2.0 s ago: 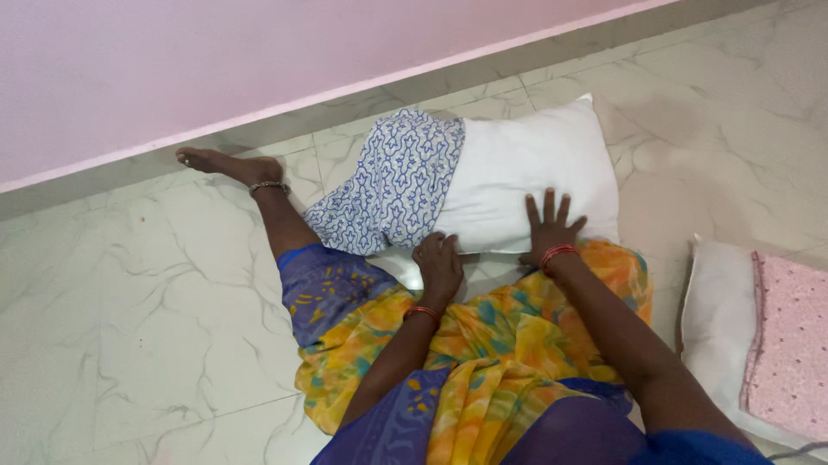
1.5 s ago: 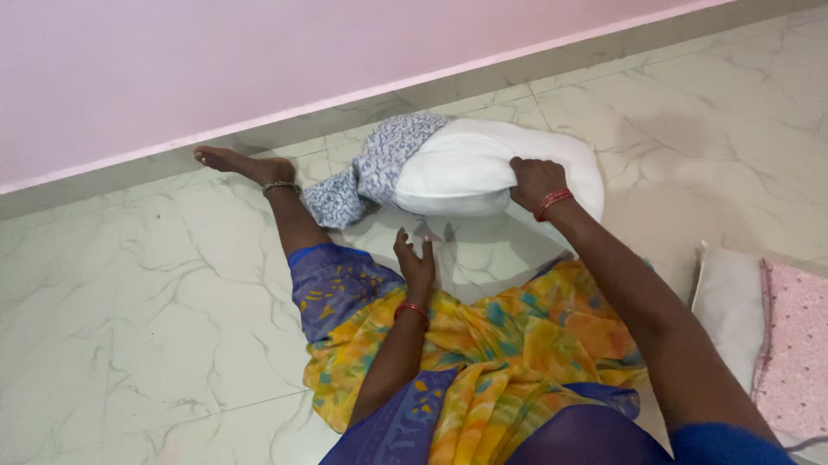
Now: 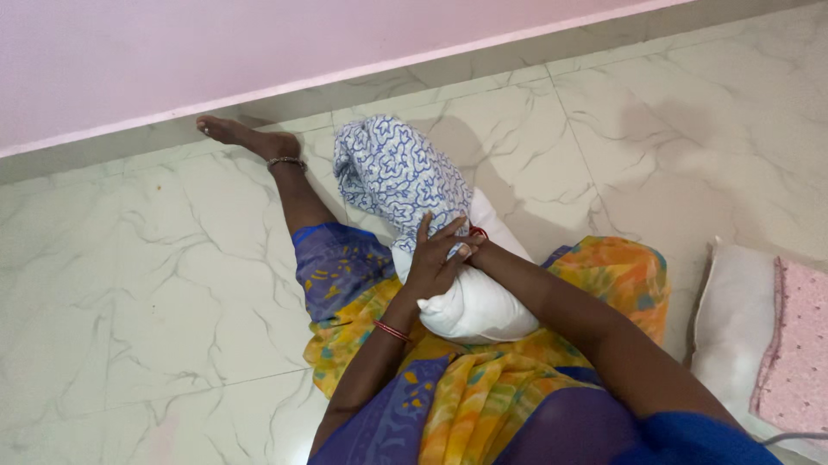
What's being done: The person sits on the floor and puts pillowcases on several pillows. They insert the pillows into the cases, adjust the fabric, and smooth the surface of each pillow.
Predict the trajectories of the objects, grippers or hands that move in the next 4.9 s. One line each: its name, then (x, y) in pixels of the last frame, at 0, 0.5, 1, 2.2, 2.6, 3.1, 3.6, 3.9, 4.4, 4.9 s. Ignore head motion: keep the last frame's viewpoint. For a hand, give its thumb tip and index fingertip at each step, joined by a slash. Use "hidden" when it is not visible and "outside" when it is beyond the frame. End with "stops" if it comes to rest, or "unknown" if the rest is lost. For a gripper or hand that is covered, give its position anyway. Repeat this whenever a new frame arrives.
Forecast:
white pillow: (476, 291) (468, 267) (475, 242) (464, 226) (476, 224) (478, 229) (482, 230) (483, 229) (493, 245) (491, 276)
blue and white patterned pillowcase: (404, 178) (401, 179) (386, 177) (423, 127) (428, 121) (423, 133) (418, 131) (417, 130) (416, 140) (430, 145)
left hand: (467, 249)/(478, 242) (426, 266)/(428, 245) (428, 250)/(417, 250) (402, 196)/(396, 172) (440, 158)/(441, 140) (446, 177)/(446, 159) (452, 160)/(450, 141) (451, 170)/(451, 156) (462, 182)/(460, 168) (503, 231)/(503, 216)
right hand: (440, 261)/(428, 245) (439, 243)/(434, 208) (501, 213)/(511, 213) (467, 269)/(488, 200) (464, 278)/(474, 212) (466, 263)/(484, 204) (459, 275)/(452, 223) (459, 271)/(456, 222) (455, 256)/(453, 214) (463, 238)/(466, 223)

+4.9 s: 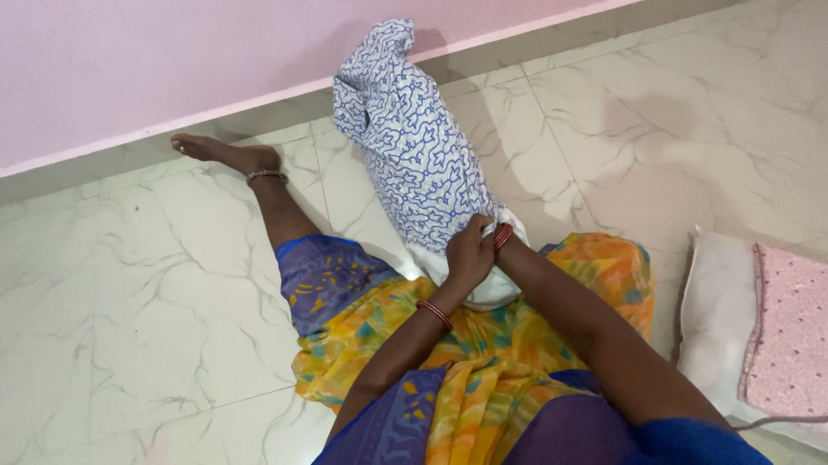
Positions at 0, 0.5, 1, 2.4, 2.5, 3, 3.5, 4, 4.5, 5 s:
white pillow: (481, 278) (490, 240) (490, 243) (488, 220) (488, 223) (495, 230) (525, 212) (488, 228) (450, 236) (411, 207)
blue and white patterned pillowcase: (414, 149) (483, 131) (486, 140) (484, 138) (482, 140) (466, 147) (447, 168) (417, 161) (409, 161) (381, 142)
left hand: (492, 232)/(490, 218) (449, 216)/(436, 195) (422, 227)/(423, 217) (404, 225)/(410, 221) (403, 224)/(409, 219) (428, 250)/(428, 244) (453, 296)/(463, 288) (419, 264)/(415, 252) (479, 269)/(473, 219) (400, 242)/(380, 206)
right hand: (452, 240)/(454, 226) (531, 204)/(545, 218) (512, 245)/(510, 218) (492, 253)/(481, 228) (490, 258)/(479, 232) (459, 259)/(446, 223) (444, 216)/(441, 202) (437, 258)/(433, 235) (505, 222)/(497, 221) (449, 225)/(465, 212)

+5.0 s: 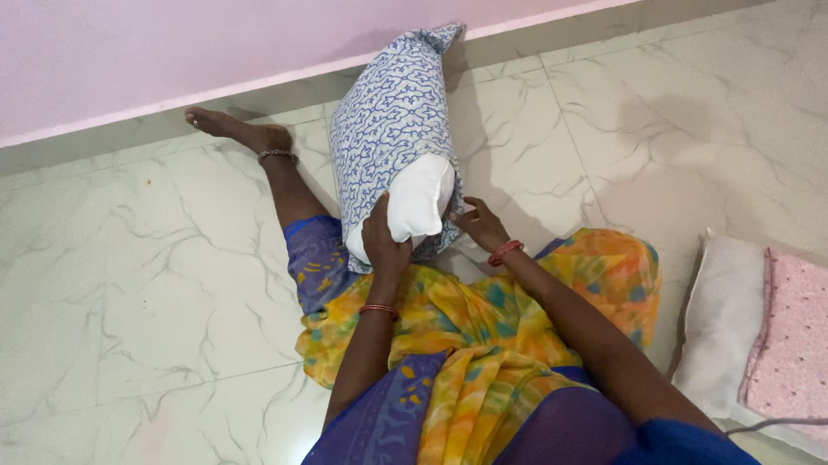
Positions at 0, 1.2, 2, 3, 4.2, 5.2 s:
white pillow: (418, 196) (445, 226) (462, 218) (461, 215) (457, 208) (427, 226)
blue and white patterned pillowcase: (391, 129) (440, 149) (440, 151) (440, 151) (438, 155) (410, 132)
left hand: (406, 231)/(387, 194) (472, 228)/(475, 191) (474, 264)/(472, 248) (467, 265)/(468, 237) (423, 233)/(406, 235) (421, 243)/(417, 240)
right hand: (455, 216)/(472, 204) (503, 233)/(511, 252) (477, 262)/(476, 250) (474, 255)/(476, 243) (494, 223)/(509, 217) (465, 220)/(456, 190)

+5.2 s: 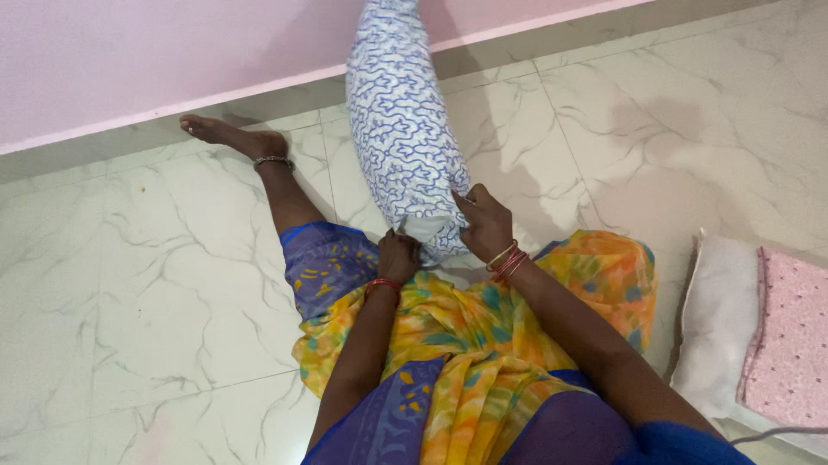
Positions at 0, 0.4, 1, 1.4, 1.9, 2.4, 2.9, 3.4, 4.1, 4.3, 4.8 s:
blue and white patterned pillowcase: (404, 136) (395, 166) (447, 147) (447, 147) (447, 147) (447, 147) (447, 147) (447, 147) (447, 147) (414, 138) (435, 122)
left hand: (417, 245)/(413, 241) (386, 225)/(348, 215) (393, 230)/(366, 201) (388, 220)/(354, 204) (409, 220)/(391, 208) (431, 260)/(422, 259) (371, 184)/(368, 183) (392, 126)/(394, 126) (418, 194)/(414, 189) (361, 206)/(351, 196) (354, 221)/(330, 200)
right hand: (461, 221)/(452, 192) (476, 215)/(465, 201) (450, 285)/(441, 275) (454, 246)/(455, 219) (447, 250)/(445, 224) (458, 285)/(463, 282) (479, 266)/(497, 264) (469, 291)/(468, 286) (478, 284)/(477, 280) (497, 195)/(502, 183) (556, 144)/(557, 144)

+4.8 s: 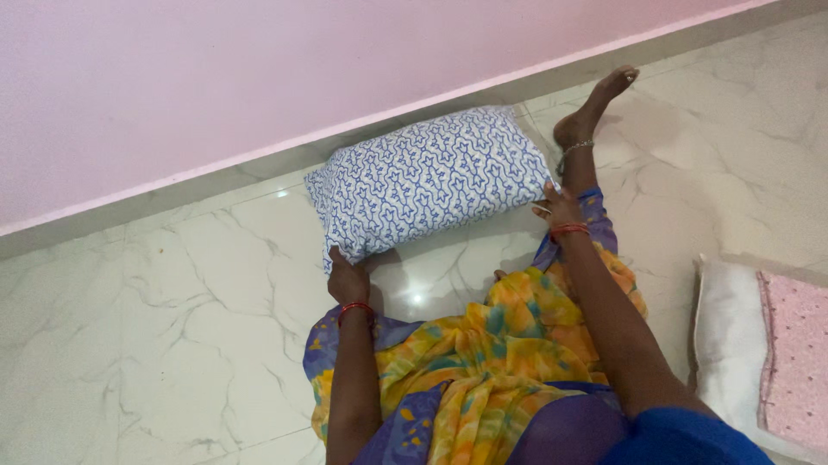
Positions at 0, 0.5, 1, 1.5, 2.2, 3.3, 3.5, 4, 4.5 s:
blue and white patterned pillowcase: (430, 178) (439, 212) (429, 221) (423, 225) (432, 227) (418, 225) (413, 222) (415, 227) (414, 229)
left hand: (359, 267)/(335, 248) (375, 216)/(366, 213) (428, 237)/(404, 213) (429, 237)/(401, 211) (420, 244)/(397, 213) (414, 232)/(393, 205) (412, 232)/(393, 205) (414, 233)/(393, 207) (469, 265)/(445, 235)
right hand: (544, 181)/(545, 180) (523, 185)/(531, 165) (451, 226)/(462, 196) (448, 225)/(462, 194) (396, 236)/(401, 200) (457, 240)/(478, 210) (411, 273)/(412, 238) (452, 220)/(474, 186) (455, 217)/(476, 186)

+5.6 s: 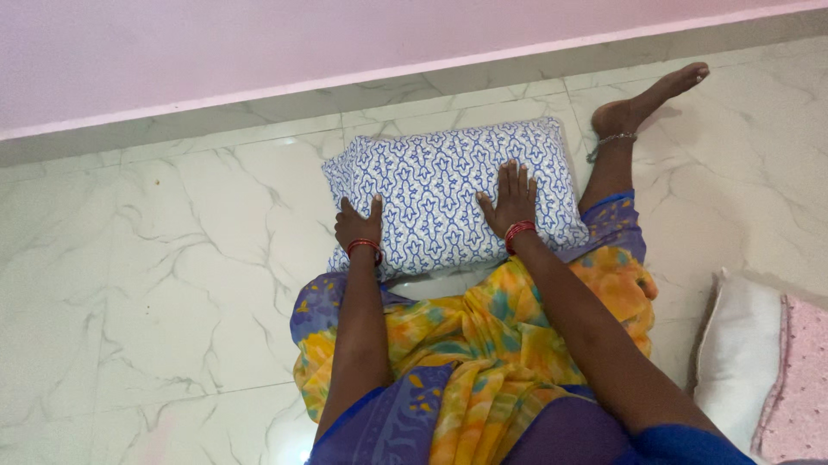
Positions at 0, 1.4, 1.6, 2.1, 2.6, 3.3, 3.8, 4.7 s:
left hand: (380, 199)/(342, 200) (434, 221)/(415, 191) (431, 217)/(409, 187) (428, 217)/(408, 187) (425, 216)/(406, 186) (379, 204)/(337, 205) (346, 202)/(330, 223) (444, 184)/(410, 161)
right hand: (480, 195)/(507, 165) (484, 199)/(506, 171) (448, 213)/(468, 186) (452, 177)/(465, 148) (487, 209)/(512, 184) (518, 200)/(554, 181) (556, 183)/(574, 190) (472, 174)/(495, 154)

